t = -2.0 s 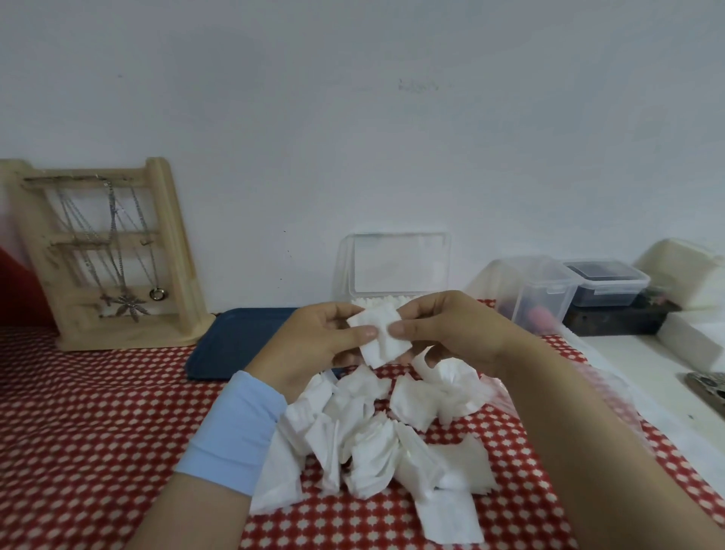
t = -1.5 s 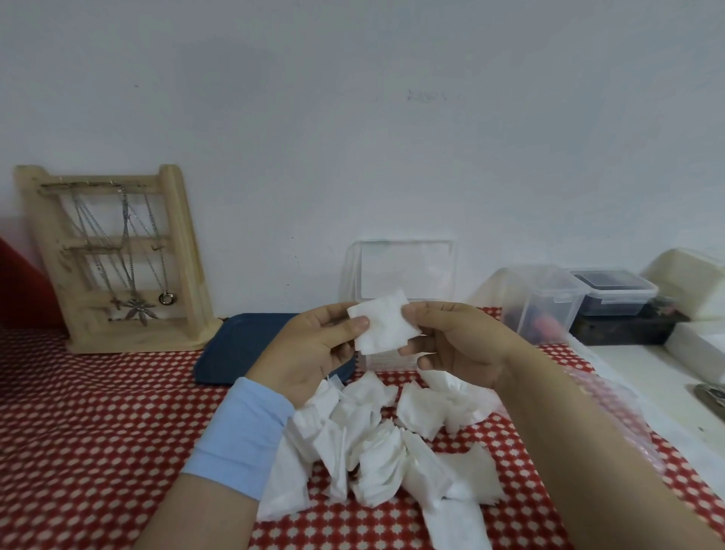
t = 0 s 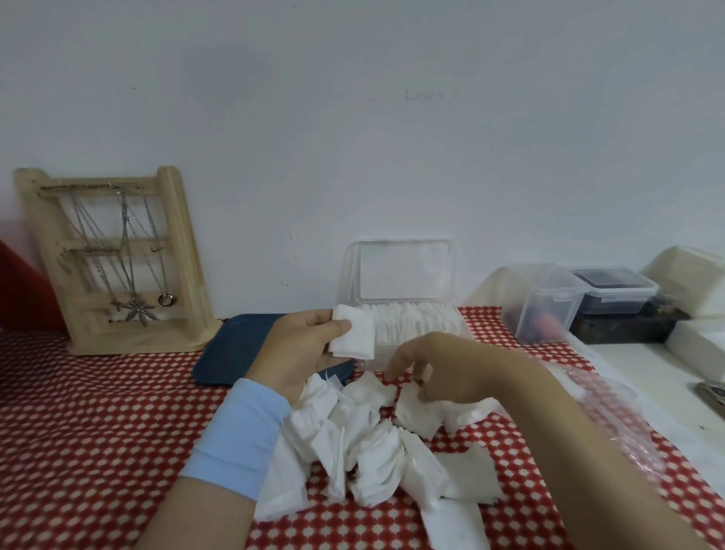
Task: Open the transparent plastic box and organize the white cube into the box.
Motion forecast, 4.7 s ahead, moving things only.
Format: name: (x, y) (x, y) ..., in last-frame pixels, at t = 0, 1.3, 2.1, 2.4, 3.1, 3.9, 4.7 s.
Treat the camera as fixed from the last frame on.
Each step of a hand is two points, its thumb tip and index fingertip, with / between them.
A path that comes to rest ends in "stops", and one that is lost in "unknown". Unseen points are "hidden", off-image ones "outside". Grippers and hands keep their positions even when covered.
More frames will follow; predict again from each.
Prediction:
white cotton pad stack: (353, 332) (382, 330) (361, 322) (350, 324) (376, 326) (371, 315) (331, 317)
white cotton pad: (418, 413) (418, 413) (418, 418) (417, 365) (389, 322) (375, 312) (323, 319)
left hand: (347, 325)/(351, 319) (372, 312)/(384, 318) (356, 322)/(362, 315) (342, 316)/(345, 310) (365, 313)/(377, 313) (368, 337)/(371, 310) (329, 326)/(328, 308)
right hand: (423, 394)/(385, 379) (383, 327)/(391, 323) (425, 421)/(396, 389) (419, 365)/(424, 363) (382, 326)/(390, 331) (400, 311)/(379, 323) (391, 404)/(364, 382)

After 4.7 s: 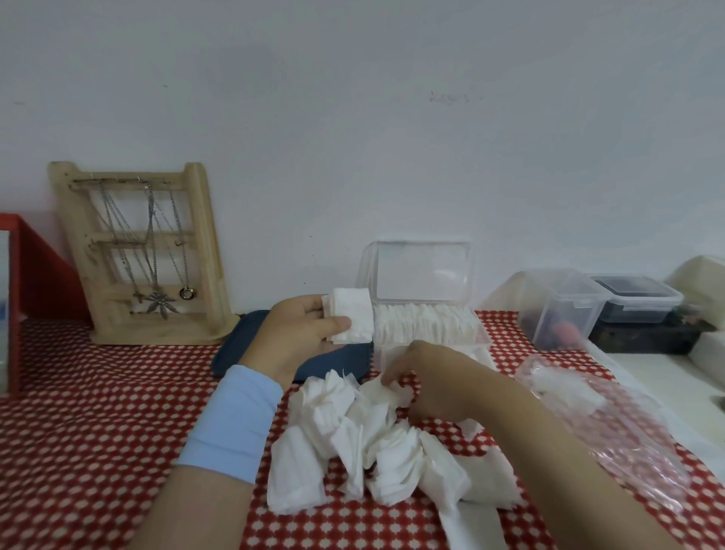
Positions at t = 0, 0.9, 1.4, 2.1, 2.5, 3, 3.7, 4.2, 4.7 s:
white cotton pad stack: (350, 315) (380, 336) (379, 335) (407, 343) (430, 318) (491, 259) (472, 285) (462, 293) (448, 315)
white cotton pad: (387, 392) (401, 348) (421, 328) (412, 344) hidden hidden hidden hidden hidden
left hand: (348, 324)/(348, 307) (395, 337)/(393, 327) (371, 321)/(380, 323) (403, 358)/(404, 327) (425, 301)/(416, 291) (472, 307)/(468, 300) (467, 319)/(455, 321) (447, 325)/(442, 317) (444, 319)/(438, 319)
right hand: (408, 404)/(380, 382) (412, 313)/(399, 331) (418, 320)/(421, 305) (409, 336)/(406, 310) (432, 322)/(430, 323) (491, 257)/(494, 265) (476, 283)/(481, 298) (470, 291)/(493, 299) (450, 308)/(469, 309)

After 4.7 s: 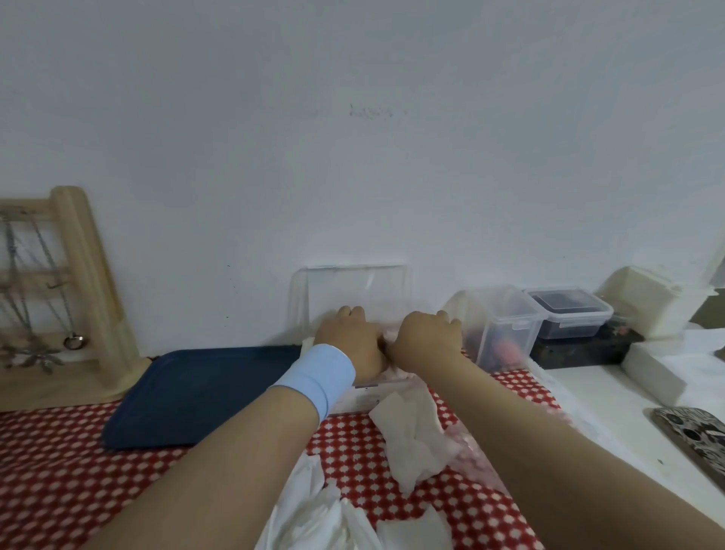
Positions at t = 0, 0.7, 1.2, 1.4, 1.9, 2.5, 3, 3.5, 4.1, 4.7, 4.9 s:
white cotton pad stack: hidden hidden hidden (395, 434) (372, 422) (344, 401) (339, 406) (340, 417) (307, 415) (325, 410) (324, 402)
white cotton pad: (416, 532) (416, 532) (416, 532) (416, 532) (416, 532) (416, 532) outside (417, 527) (335, 399) (328, 404) (327, 400)
left hand: (382, 350)/(378, 348) (363, 364)/(360, 328) (365, 370)/(366, 345) (366, 417)/(370, 414) (379, 419)/(365, 400) (328, 390)/(336, 395) (318, 395)/(333, 392) (330, 394)/(336, 390) (310, 387)/(319, 391) (319, 416)/(316, 380) (320, 406)/(329, 392)
right hand: (389, 335)/(411, 334) (362, 357)/(370, 344) (383, 353)/(367, 345) (403, 445)/(375, 427) (376, 410)/(371, 410) (353, 389)/(346, 391) outside/(379, 514) (398, 517)/(383, 484) (338, 404)/(341, 402) (325, 404)/(331, 403) (327, 400)/(336, 410)

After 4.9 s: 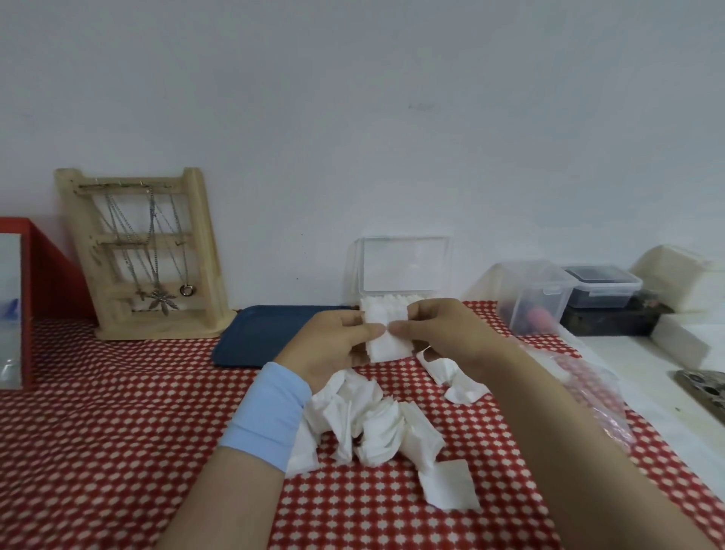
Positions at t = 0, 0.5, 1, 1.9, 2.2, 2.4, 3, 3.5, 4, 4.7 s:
white cotton pad stack: (386, 330) (385, 370) (387, 377) (396, 366) (388, 366) (381, 365) (384, 323) (394, 319) (396, 308) (395, 309)
white cotton pad: (387, 330) (386, 372) (387, 379) hidden hidden hidden hidden hidden hidden hidden
white cotton pad: (449, 484) (447, 484) (454, 414) (399, 365) (388, 365) (381, 364) hidden hidden hidden hidden
folded white cotton pad: (420, 434) (420, 434) (420, 434) (420, 434) (420, 434) (442, 455) (443, 357) (418, 298) (400, 302) (398, 305)
left hand: (384, 332)/(389, 325) (374, 364)/(382, 367) (375, 368)/(377, 383) (384, 344)/(397, 356) (386, 385)/(389, 360) (378, 370)/(384, 357) (381, 314)/(386, 320) (389, 301)/(399, 303) (386, 315)/(399, 307) (386, 313)/(399, 309)
right hand: (390, 327)/(396, 335) (451, 478)/(432, 449) (476, 392)/(468, 394) (390, 369)/(414, 359) (420, 350)/(420, 352) (439, 435)/(426, 405) (434, 363)/(429, 347) (414, 298)/(415, 298) (397, 300)/(408, 298) (400, 304)/(415, 310)

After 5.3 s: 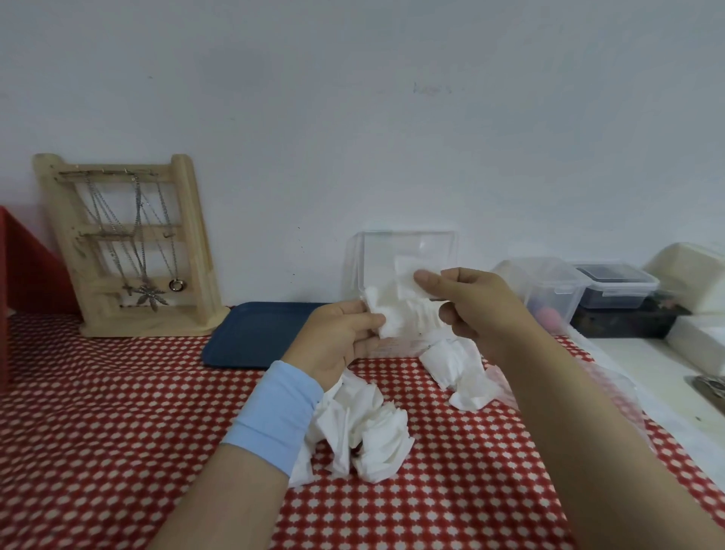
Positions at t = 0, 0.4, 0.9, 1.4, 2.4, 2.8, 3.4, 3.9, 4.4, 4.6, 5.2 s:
white cotton pad stack: (389, 312) (401, 307) (409, 313) (407, 274) (375, 307) hidden hidden hidden hidden hidden hidden
folded white cotton pad: (416, 280) (402, 306) hidden hidden hidden hidden hidden hidden hidden hidden hidden
white cotton pad stack: (447, 362) (447, 362) (447, 362) (447, 362) (447, 362) (447, 362) (430, 359) (391, 342) (365, 322) stops
left hand: (385, 321)/(394, 310) (385, 295)/(401, 301) (401, 327)/(392, 287) (373, 302)/(381, 301) (361, 304)/(372, 292) (389, 333)/(385, 300) (422, 352)/(424, 346) (382, 332)/(386, 329) (340, 311)/(351, 315) (334, 314)/(347, 317) (366, 322)/(366, 312)
right hand: (414, 273)/(433, 289) (391, 305)/(415, 299) (406, 306)/(401, 309) (412, 277)/(421, 282) (389, 300)/(390, 322) (414, 299)/(410, 304) (437, 376)/(451, 370) (403, 319)/(397, 324) (396, 344)/(383, 331) (393, 336)/(385, 337) (383, 294)/(378, 338)

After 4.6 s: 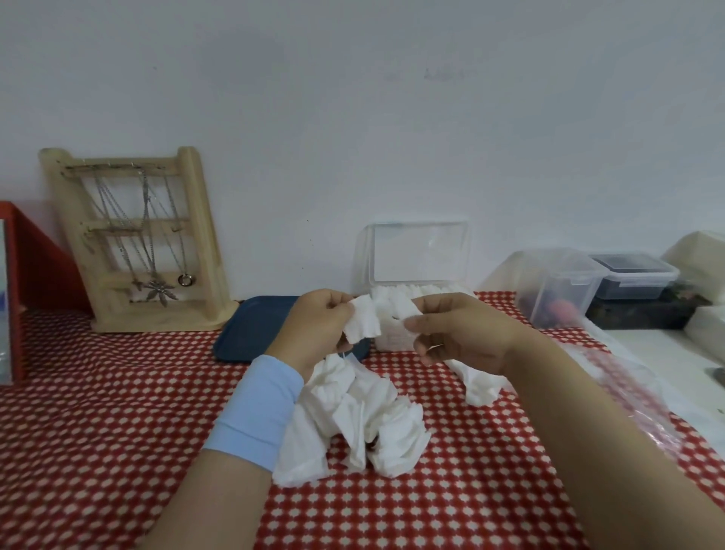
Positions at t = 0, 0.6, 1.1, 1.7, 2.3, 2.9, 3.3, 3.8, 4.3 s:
white cotton pad stack: (374, 318) (375, 319) (379, 310) (375, 324) (385, 320) (384, 325) (390, 323) (390, 308) (399, 315)
white cotton pad: (483, 387) (483, 387) (483, 387) (483, 387) (483, 387) (424, 318) (403, 317) (394, 307) (401, 315)
left hand: (346, 307)/(359, 310) (379, 315)/(378, 305) (366, 311)/(370, 307) (367, 288)/(380, 309) (379, 320)/(385, 308) (383, 317)/(389, 312) (387, 308)/(396, 318) (378, 297)/(388, 301) (385, 306)/(393, 314)
right hand: (406, 329)/(398, 330) (397, 286)/(391, 331) (410, 300)/(409, 305) (380, 331)/(396, 328) (464, 353)/(445, 345) (421, 312)/(415, 309) (400, 326)/(385, 286) (400, 308)/(415, 315) (406, 312)/(415, 312)

